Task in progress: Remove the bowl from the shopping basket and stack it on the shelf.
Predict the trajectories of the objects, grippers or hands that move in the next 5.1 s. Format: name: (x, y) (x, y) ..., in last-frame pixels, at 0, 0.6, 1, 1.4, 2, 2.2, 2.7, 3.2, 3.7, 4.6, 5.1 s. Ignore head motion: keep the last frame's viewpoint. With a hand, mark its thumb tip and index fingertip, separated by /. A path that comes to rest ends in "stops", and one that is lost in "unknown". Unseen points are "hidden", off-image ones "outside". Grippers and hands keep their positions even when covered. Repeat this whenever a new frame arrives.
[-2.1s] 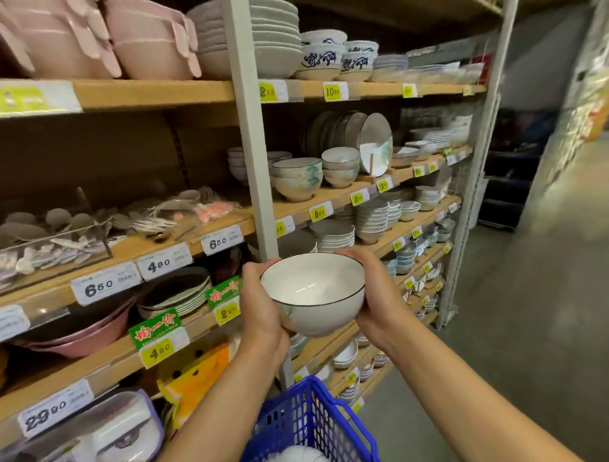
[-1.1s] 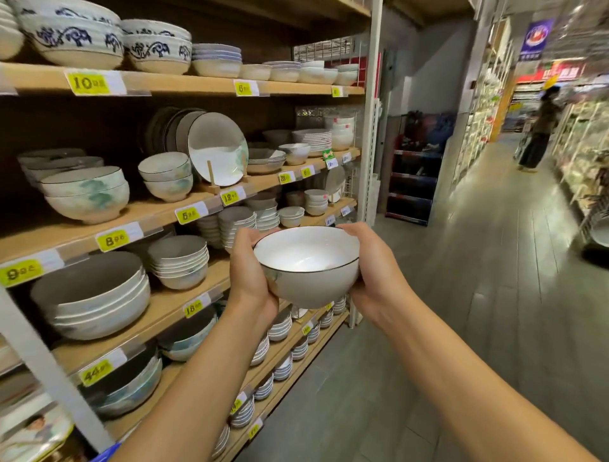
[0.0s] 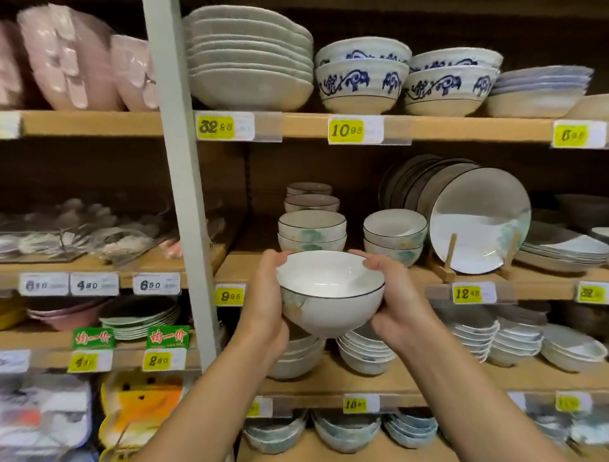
white bowl with green floral print: (330, 291) (328, 266) (322, 241) (331, 241) (330, 222) (341, 221) (314, 248) (312, 195) (315, 179) (311, 197) (310, 197)
left hand: (286, 256)/(313, 253) (298, 239)/(314, 235) (286, 216)/(299, 204) (294, 202)/(318, 202) (290, 199)/(293, 179) (286, 188)/(321, 197) (276, 220)/(301, 218) (273, 153)/(280, 172) (286, 166)/(292, 164) (283, 189)/(295, 192) (284, 190)/(298, 190)
right hand: (362, 267)/(345, 253) (355, 239)/(336, 231) (355, 217)/(351, 202) (350, 210)/(323, 211) (357, 205)/(353, 187) (360, 202)/(333, 191) (346, 214)/(334, 221) (328, 179)/(315, 180) (318, 182)/(318, 168) (310, 206)/(323, 194) (309, 208)/(321, 200)

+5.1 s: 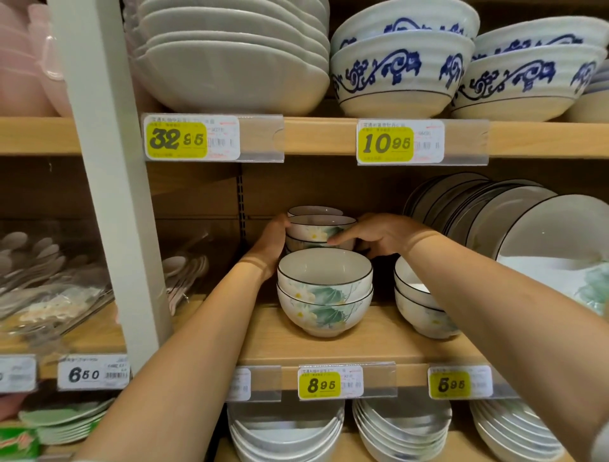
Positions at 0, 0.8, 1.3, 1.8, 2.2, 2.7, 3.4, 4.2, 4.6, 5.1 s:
left hand: (288, 223)/(306, 224) (261, 266)/(280, 249) outside unknown
right hand: (322, 248)/(335, 233) (391, 257)/(376, 243) outside outside outside outside outside outside outside outside

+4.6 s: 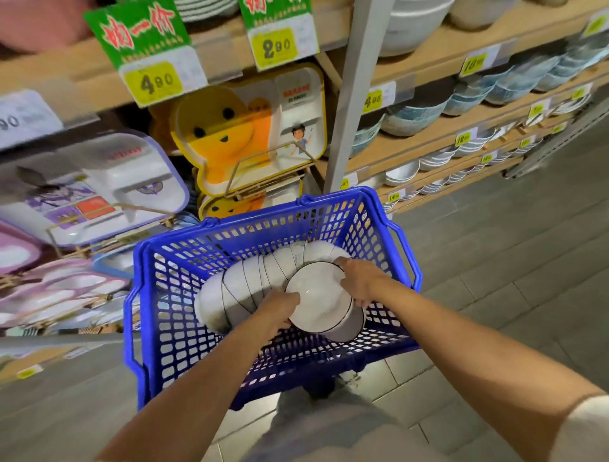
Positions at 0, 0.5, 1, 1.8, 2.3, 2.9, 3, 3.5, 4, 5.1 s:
white bowl with green floral print: (319, 297) (299, 238) (324, 170) outside outside outside outside outside outside hidden
left hand: (296, 300)/(294, 297) (272, 250)/(272, 212) (261, 169)/(282, 128) outside outside unknown
right hand: (350, 280)/(333, 261) (346, 218)/(330, 207) (397, 128)/(363, 123) outside outside outside outside outside unknown

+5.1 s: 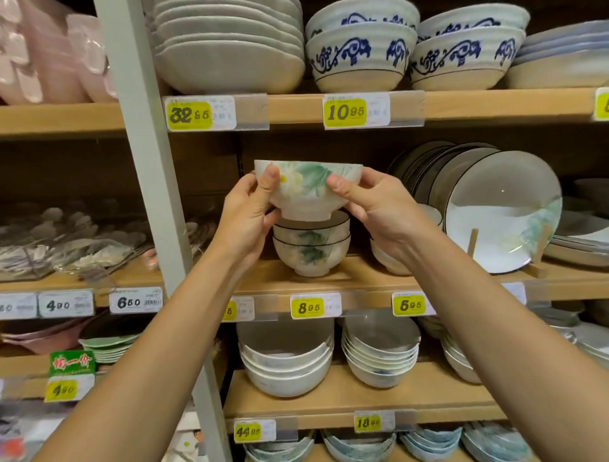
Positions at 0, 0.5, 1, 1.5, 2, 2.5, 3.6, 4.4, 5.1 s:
white bowl with green floral print: (308, 189) (307, 203) (311, 212) (309, 211) (310, 211) (302, 212) stops
left hand: (282, 164)/(286, 177) (273, 184)/(296, 191) (283, 195)/(301, 207) (284, 203)/(297, 208) (289, 200)/(294, 206) (277, 167)/(294, 183) (280, 172)/(283, 178) (224, 232)/(245, 230) outside
right hand: (325, 179)/(328, 174) (308, 208)/(325, 189) (314, 219)/(325, 206) (317, 225)/(323, 206) (316, 218)/(323, 206) (321, 160)/(326, 181) (324, 156)/(326, 179) (374, 189)/(350, 190) outside

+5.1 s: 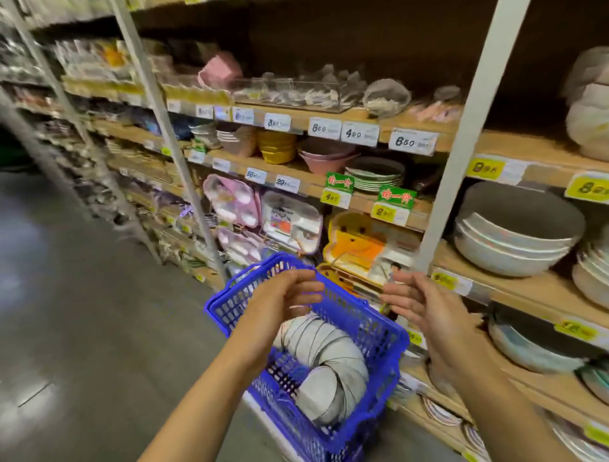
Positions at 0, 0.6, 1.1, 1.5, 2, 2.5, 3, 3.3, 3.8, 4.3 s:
white bowl with green floral print: (317, 393) (317, 393) (317, 393) (317, 393) (317, 398) (316, 393) (315, 357) (319, 308) (327, 240) (400, 274)
left hand: (294, 273)/(318, 278) (281, 300)/(291, 307) (302, 315)/(305, 322) (309, 351)/(304, 357) (307, 386)/(304, 391) (306, 384)/(307, 388) (297, 351)/(308, 351) (301, 296)/(320, 289) (312, 222)/(324, 216) (372, 223)/(402, 231)
right hand: (413, 271)/(389, 279) (337, 320)/(332, 328) (339, 359)/(338, 365) (332, 388)/(342, 399) (338, 409)/(343, 413) (334, 406)/(339, 408) (325, 370)/(327, 377) (330, 326)/(329, 339) (354, 240)/(362, 225) (470, 277)/(461, 252)

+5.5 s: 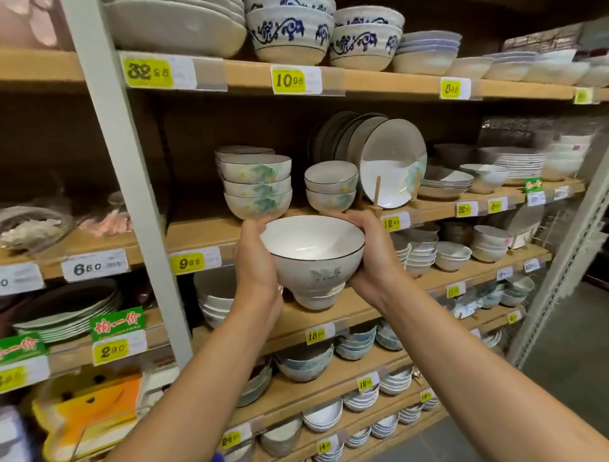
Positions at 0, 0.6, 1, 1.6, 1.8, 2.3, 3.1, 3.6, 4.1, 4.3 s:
white bowl with green floral print: (312, 254) (307, 228) (312, 219) (306, 211) (314, 218) (325, 209) (319, 141) (283, 136) (256, 133) (250, 129)
left hand: (263, 226)/(283, 216) (267, 203)/(273, 205) (275, 200)/(280, 201) (270, 203)/(278, 198) (286, 202)/(297, 193) (314, 195)/(302, 192) (336, 139)/(288, 128) (269, 131)/(254, 134) (250, 122)/(234, 124) (240, 124)/(238, 128)
right hand: (343, 218)/(324, 216) (328, 201)/(311, 197) (331, 197)/(315, 191) (326, 183)/(318, 188) (330, 180)/(305, 191) (341, 183)/(327, 180) (330, 152)/(304, 134) (295, 131)/(278, 125) (266, 129)/(260, 118) (259, 125)/(255, 116)

